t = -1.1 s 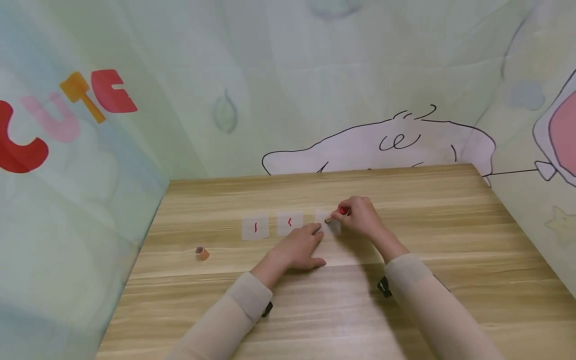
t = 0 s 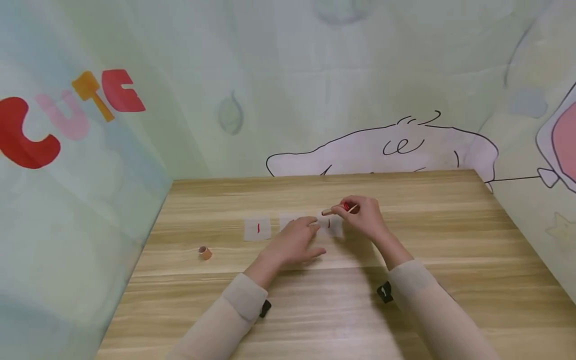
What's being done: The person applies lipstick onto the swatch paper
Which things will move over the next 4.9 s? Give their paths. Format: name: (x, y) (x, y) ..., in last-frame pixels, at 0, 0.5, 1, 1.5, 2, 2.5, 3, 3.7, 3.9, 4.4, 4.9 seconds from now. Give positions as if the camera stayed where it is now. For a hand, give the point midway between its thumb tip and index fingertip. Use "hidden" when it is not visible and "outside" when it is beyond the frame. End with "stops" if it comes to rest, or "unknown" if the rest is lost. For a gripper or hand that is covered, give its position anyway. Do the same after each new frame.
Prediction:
rose-gold lipstick tube: (340, 210) (322, 210) (317, 211) (313, 214) (311, 215) (310, 215) (314, 213) (320, 208) (324, 208) (326, 207) (329, 203)
rose-gold lipstick cap: (205, 253) (205, 253) (205, 253) (205, 253) (205, 253) (205, 253) (205, 253) (205, 253) (205, 253) (202, 249) (226, 225)
left hand: (311, 237) (304, 214) (300, 216) (297, 217) (293, 219) (289, 220) (268, 216) (203, 227) (197, 238) (197, 251) (224, 229)
right hand: (324, 209) (314, 208) (306, 211) (304, 212) (299, 217) (297, 218) (301, 216) (307, 212) (309, 211) (312, 209) (316, 205)

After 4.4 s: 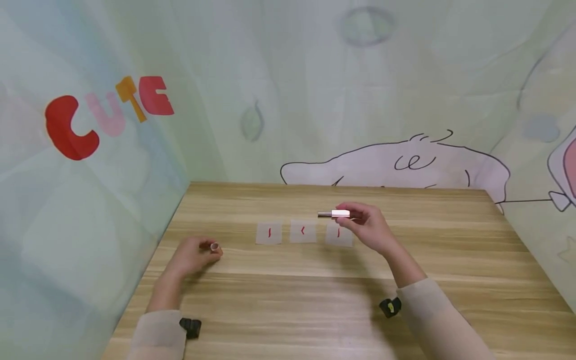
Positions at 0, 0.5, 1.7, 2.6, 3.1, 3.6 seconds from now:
rose-gold lipstick tube: (337, 214) (341, 210) (332, 216) (332, 223) (344, 227) (353, 231)
rose-gold lipstick cap: (215, 248) (240, 226) (301, 220) (312, 220) (334, 225) (353, 224)
left hand: (211, 249) (238, 228) (295, 223) (304, 221) (325, 221) (345, 227)
right hand: (324, 215) (328, 211) (317, 218) (310, 225) (319, 228) (334, 232)

